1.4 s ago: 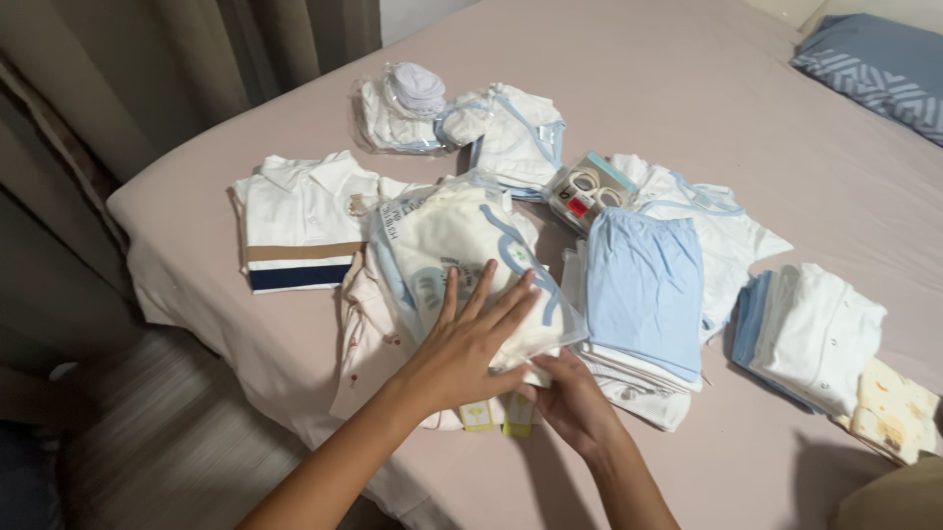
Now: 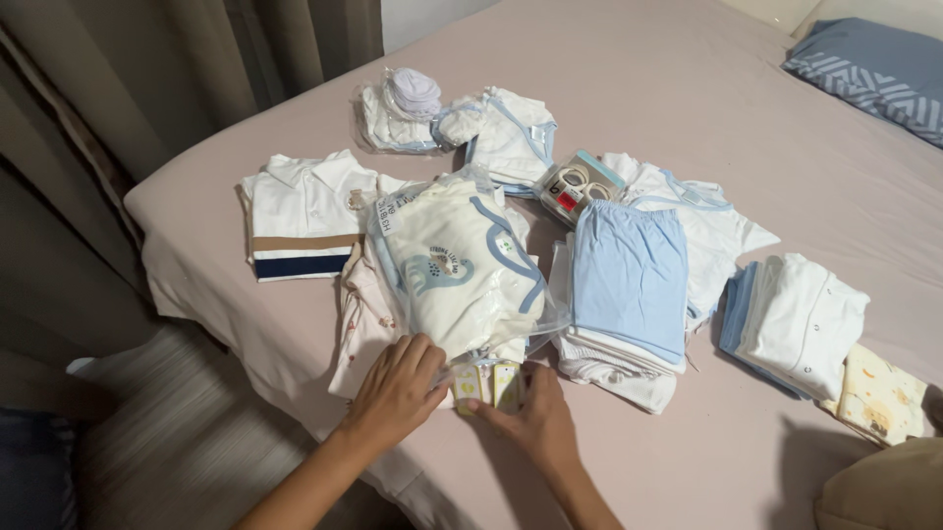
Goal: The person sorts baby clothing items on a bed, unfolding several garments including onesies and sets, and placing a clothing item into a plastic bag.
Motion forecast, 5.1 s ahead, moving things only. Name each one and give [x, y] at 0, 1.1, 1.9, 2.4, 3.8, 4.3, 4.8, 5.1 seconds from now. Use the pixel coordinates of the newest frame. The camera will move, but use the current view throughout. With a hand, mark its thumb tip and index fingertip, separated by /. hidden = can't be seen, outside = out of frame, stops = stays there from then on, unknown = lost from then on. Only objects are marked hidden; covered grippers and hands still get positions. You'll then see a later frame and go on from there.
clear plastic bag with cream baby outfit and yellow tags: [463, 268] [454, 275] [454, 284] [450, 286] [455, 280] [457, 276] [452, 286] [450, 288]
left hand: [448, 384]/[438, 364] [431, 381]/[425, 375] [417, 394]/[412, 382] [414, 384]/[441, 331] [445, 364]/[464, 317] [436, 396]/[460, 346] [388, 400]/[393, 385] [383, 405]/[393, 395]
right hand: [473, 404]/[523, 368] [457, 375]/[461, 381] [459, 373]/[461, 354] [469, 417]/[452, 400] [484, 339]/[475, 323] [462, 375]/[461, 352] [428, 411]/[414, 392] [425, 404]/[412, 390]

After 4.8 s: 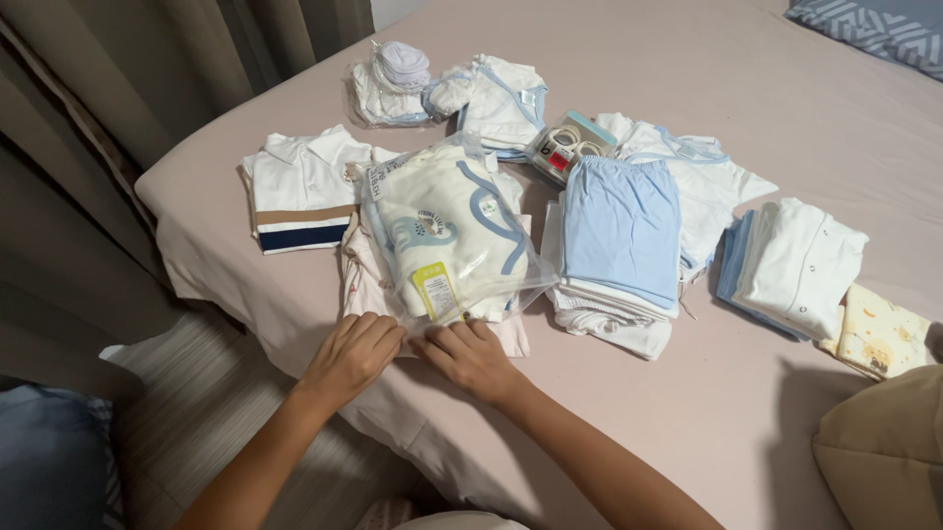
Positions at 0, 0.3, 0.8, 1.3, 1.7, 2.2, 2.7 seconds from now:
left hand: [394, 347]/[398, 333] [389, 348]/[397, 338] [367, 338]/[377, 332] [400, 336]/[396, 316] [412, 324]/[417, 325] [414, 323]/[423, 318] [398, 317]/[397, 323]
right hand: [431, 353]/[417, 335] [428, 347]/[415, 333] [446, 332]/[434, 320] [464, 322]/[451, 307] [479, 324]/[467, 301] [456, 319]/[446, 305] [511, 316]/[486, 300]

